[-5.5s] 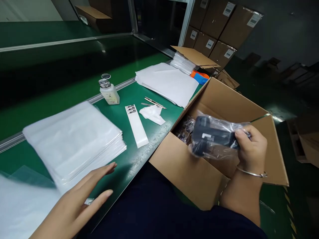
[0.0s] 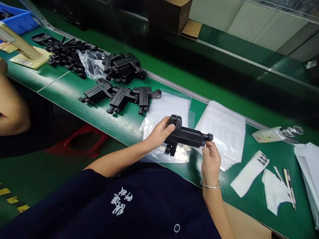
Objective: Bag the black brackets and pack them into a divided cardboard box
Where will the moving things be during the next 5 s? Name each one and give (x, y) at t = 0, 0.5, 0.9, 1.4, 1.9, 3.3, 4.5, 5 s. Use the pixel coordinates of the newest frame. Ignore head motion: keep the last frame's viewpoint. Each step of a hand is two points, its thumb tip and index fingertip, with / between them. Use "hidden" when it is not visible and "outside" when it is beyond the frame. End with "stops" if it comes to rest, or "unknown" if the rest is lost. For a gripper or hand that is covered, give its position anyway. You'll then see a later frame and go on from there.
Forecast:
black bracket: (184, 136) (188, 138) (191, 140) (190, 149) (190, 144) (177, 134) (177, 134) (175, 137)
small barcode sticker: hidden hidden hidden hidden hidden hidden (277, 153) (179, 140)
right hand: (206, 146)/(202, 141) (181, 161)/(178, 148) (206, 143)/(203, 138) (197, 144)/(187, 143) (215, 151)/(206, 141) (268, 166)/(269, 162) (262, 161)/(277, 156) (185, 138)/(184, 143)

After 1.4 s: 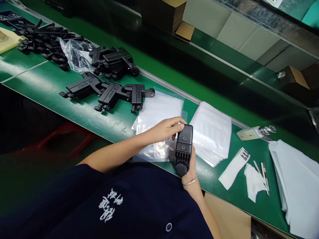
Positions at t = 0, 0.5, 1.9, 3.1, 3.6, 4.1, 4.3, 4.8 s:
black bracket: (183, 147) (184, 142) (172, 133) (172, 133) (170, 136) (165, 135) stops
small barcode sticker: hidden hidden hidden (256, 149) (172, 139) (170, 139) stops
left hand: (184, 127)/(188, 127) (171, 144)/(178, 126) (212, 145)/(211, 141) (199, 142)/(202, 135) (163, 135)/(168, 127) (163, 137)/(169, 128) (163, 137)/(169, 128) (163, 139)/(168, 131)
right hand: (190, 142)/(180, 142) (207, 148)/(198, 139) (249, 161)/(250, 158) (244, 157)/(256, 152) (178, 137)/(177, 142) (174, 134)/(174, 139) stops

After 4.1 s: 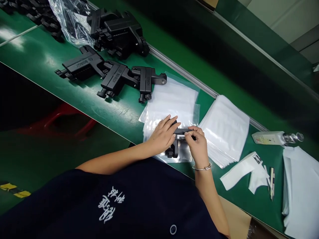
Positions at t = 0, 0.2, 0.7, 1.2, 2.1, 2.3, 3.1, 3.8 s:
black bracket: (178, 135) (178, 136) (178, 136) (186, 139) (233, 156) (240, 162) (227, 162) (196, 164)
small barcode sticker: (181, 137) (181, 138) (181, 138) (191, 141) (221, 147) (226, 151) (212, 152) (203, 153)
clear plastic bag: (170, 131) (170, 131) (170, 131) (170, 131) (168, 127) (169, 124) (175, 122) (166, 145)
left hand: (174, 135)/(181, 125) (174, 134)/(180, 125) (174, 137)/(180, 128) (181, 145)/(181, 145) (170, 137)/(174, 124) (164, 142)/(170, 140) (168, 123)/(167, 124) (174, 137)/(173, 139)
right hand: (186, 133)/(186, 138) (186, 133)/(185, 139) (184, 134)/(184, 139) (190, 141)/(191, 130) (221, 159)/(247, 151) (229, 165)/(251, 155) (236, 163)/(233, 149) (212, 162)/(211, 147)

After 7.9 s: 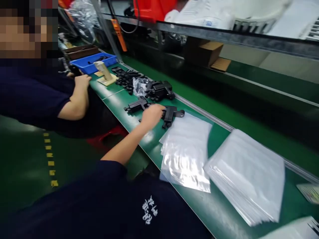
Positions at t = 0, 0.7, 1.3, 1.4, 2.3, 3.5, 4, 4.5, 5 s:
black bracket: (138, 106) (158, 119) (204, 172) (206, 173) (204, 180) (206, 165) (208, 163) (197, 145) (210, 167)
left hand: (161, 114)/(165, 111) (162, 123)/(172, 120) (200, 161)/(198, 153) (200, 170)/(200, 155) (195, 172)/(201, 159) (199, 159)/(198, 146) (203, 159)/(202, 146) (189, 130)/(192, 137) (200, 168)/(210, 145)

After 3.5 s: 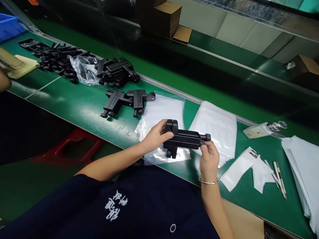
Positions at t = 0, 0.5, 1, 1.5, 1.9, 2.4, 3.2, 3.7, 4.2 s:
black bracket: (182, 139) (185, 136) (172, 124) (186, 140) (185, 149) (185, 142) (174, 136) (192, 141) (192, 141)
white label backing strip: (238, 168) (238, 168) (238, 168) (238, 168) (238, 168) (238, 168) (238, 168) (239, 166) (224, 176)
small barcode sticker: hidden hidden hidden hidden hidden hidden hidden (254, 153) (246, 167)
left hand: (176, 135)/(174, 124) (180, 135)/(177, 123) (161, 111)/(167, 117) (178, 143)/(184, 120) (183, 127)/(187, 126) (171, 137)/(178, 130) (174, 121)/(173, 123) (215, 142)/(214, 139) (245, 170)/(245, 159)
right hand: (203, 143)/(199, 141) (205, 141)/(200, 138) (183, 153)/(182, 141) (200, 139)/(193, 138) (194, 142)/(185, 143) (205, 147)/(200, 141) (235, 157)/(234, 149) (260, 159)/(258, 154) (252, 176)/(254, 169)

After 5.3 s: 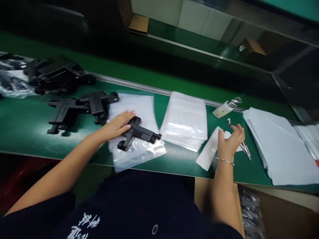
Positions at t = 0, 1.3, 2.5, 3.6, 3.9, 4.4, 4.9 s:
black bracket: (138, 133) (130, 141) (131, 142) (168, 140) (176, 137) (175, 144) (168, 145)
small barcode sticker: (229, 122) (146, 143) (143, 145) (178, 136) (190, 139) (194, 143) (189, 143)
clear plastic bag: (136, 135) (136, 135) (136, 135) (132, 130) (131, 129) (130, 133) (131, 133)
left hand: (133, 126)/(138, 115) (137, 143)/(143, 132) (120, 139)/(126, 128) (132, 153)/(140, 151) (131, 152)/(135, 143) (127, 154)/(126, 158) (135, 144)/(137, 147)
right hand: (218, 131)/(225, 126) (149, 138)/(151, 144) (152, 148)/(148, 134) (184, 142)/(193, 130) (189, 145)/(199, 132) (192, 149)/(203, 134) (188, 152)/(201, 137)

